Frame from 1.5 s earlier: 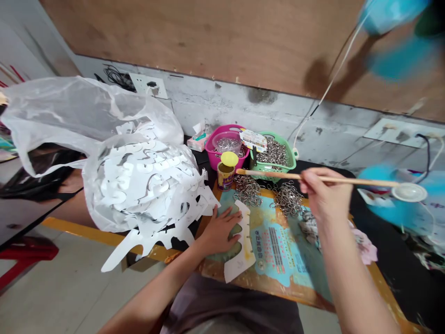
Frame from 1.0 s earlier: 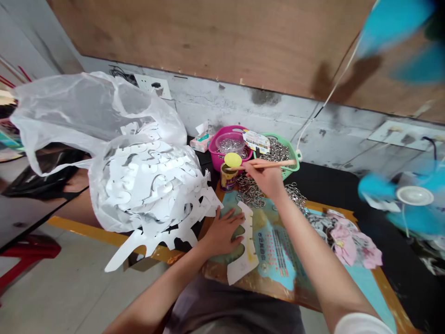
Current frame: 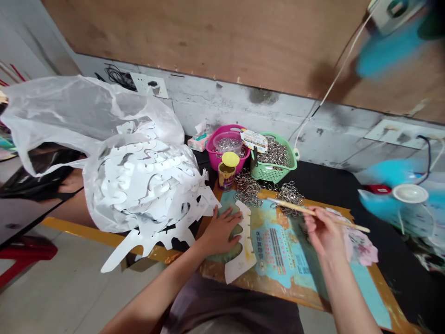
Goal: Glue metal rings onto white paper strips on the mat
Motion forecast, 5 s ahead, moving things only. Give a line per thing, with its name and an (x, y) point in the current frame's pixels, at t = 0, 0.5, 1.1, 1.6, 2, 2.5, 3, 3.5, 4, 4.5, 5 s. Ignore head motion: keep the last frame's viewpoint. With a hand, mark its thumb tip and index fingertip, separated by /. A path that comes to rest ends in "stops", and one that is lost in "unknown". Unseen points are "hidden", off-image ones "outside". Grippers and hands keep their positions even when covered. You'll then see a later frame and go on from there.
wooden glue brush: (318, 215) (301, 222) (301, 224) (301, 220) (291, 215) (296, 212) (297, 229) (296, 222) (313, 226) (304, 231) (301, 228)
right hand: (315, 211)/(312, 208) (288, 219)/(286, 216) (288, 220)/(285, 217) (290, 217)/(287, 215) (290, 213)/(287, 212) (290, 212)/(287, 211) (291, 223)/(287, 224) (290, 224)/(285, 224) (299, 220)/(296, 220) (295, 226)/(293, 227) (294, 226)/(290, 228)

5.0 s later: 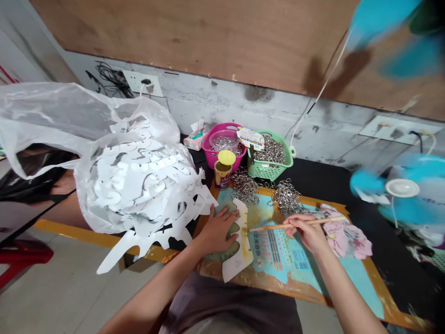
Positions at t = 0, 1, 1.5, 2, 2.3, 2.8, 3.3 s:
wooden glue brush: (298, 225) (294, 233) (301, 237) (317, 247) (317, 254) (317, 249) (343, 236)
white notched paper strip: (243, 241) (243, 241) (243, 240) (244, 240) (244, 238) (242, 236) (246, 226)
left hand: (236, 235)/(241, 220) (240, 253)/(239, 242) (239, 277)/(237, 276) (233, 272)/(235, 275) (232, 272)/(238, 269) (231, 270)/(237, 271) (238, 262)/(249, 256)
right hand: (290, 222)/(287, 225) (287, 229)/(283, 232) (297, 234)/(292, 237) (307, 242)/(303, 245) (308, 248)/(301, 250) (303, 243)/(297, 242) (324, 242)/(328, 236)

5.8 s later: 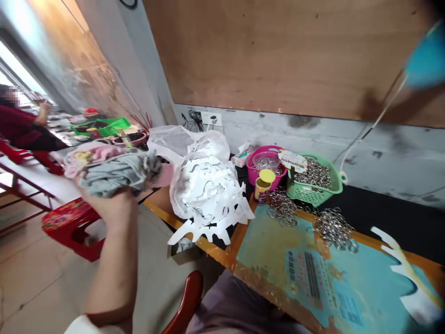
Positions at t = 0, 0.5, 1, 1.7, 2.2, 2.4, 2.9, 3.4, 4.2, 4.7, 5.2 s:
white notched paper strip: hidden (410, 272) (410, 261) outside outside (441, 305) outside stops
small metal ring: hidden hidden hidden hidden hidden hidden hidden hidden hidden (343, 237) (385, 249)

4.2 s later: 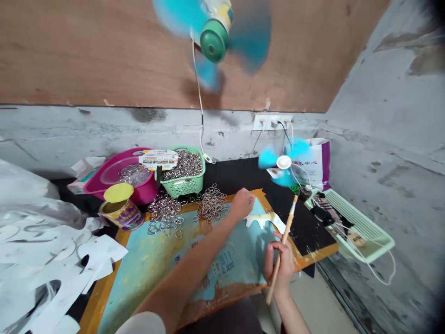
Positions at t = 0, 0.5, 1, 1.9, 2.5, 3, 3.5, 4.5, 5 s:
small metal ring: hidden (217, 212) (238, 204) hidden hidden hidden hidden hidden hidden
small metal ring: hidden hidden hidden (226, 208) (252, 210) (252, 211) hidden hidden hidden
left hand: (252, 199)/(254, 201) (215, 213)/(218, 214) (234, 206)/(240, 208) (221, 211)/(226, 211) (249, 210)/(254, 213) (258, 211)/(256, 208) unknown

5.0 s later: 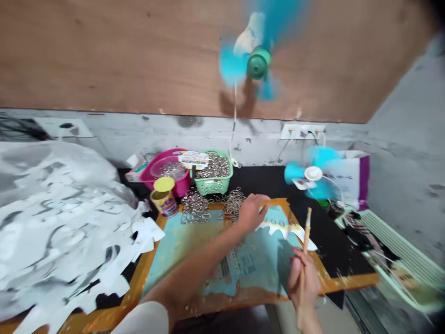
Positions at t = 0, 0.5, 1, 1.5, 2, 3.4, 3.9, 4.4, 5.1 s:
wooden glue brush: (304, 264) (199, 191) (187, 177) (204, 209) (238, 230) (214, 316) (215, 324) (202, 250) (188, 177)
white notched paper strip: hidden hidden (108, 260) (132, 267) (162, 269) (169, 272) stops
left hand: (266, 208)/(269, 203) (136, 261)/(140, 252) (115, 270)/(128, 260) (163, 272)/(172, 265) (183, 312)/(200, 289) (176, 265)/(179, 250) (175, 265)/(179, 251) (176, 265)/(179, 251) (174, 263)/(177, 245)
right hand: (295, 260)/(292, 251) (184, 188)/(182, 195) (173, 172)/(175, 184) (209, 193)/(211, 205) (240, 222)/(239, 227) (217, 317)/(202, 314) outside unknown

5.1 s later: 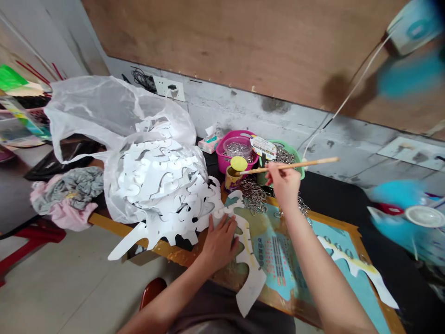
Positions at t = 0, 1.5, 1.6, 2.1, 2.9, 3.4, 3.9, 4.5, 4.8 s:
wooden glue brush: (286, 166) (298, 234) (297, 242) (301, 251) (322, 191) (287, 172) (302, 224) (301, 246) (304, 253)
left hand: (235, 237)/(239, 222) (240, 270)/(244, 262) stops
right hand: (268, 163)/(264, 168) (290, 233)/(285, 238) (287, 236)/(284, 242) (290, 244)/(285, 251) (295, 183)/(294, 183) (269, 171)/(267, 173) (307, 219)/(303, 222) (292, 242)/(289, 246) (292, 247)/(289, 253)

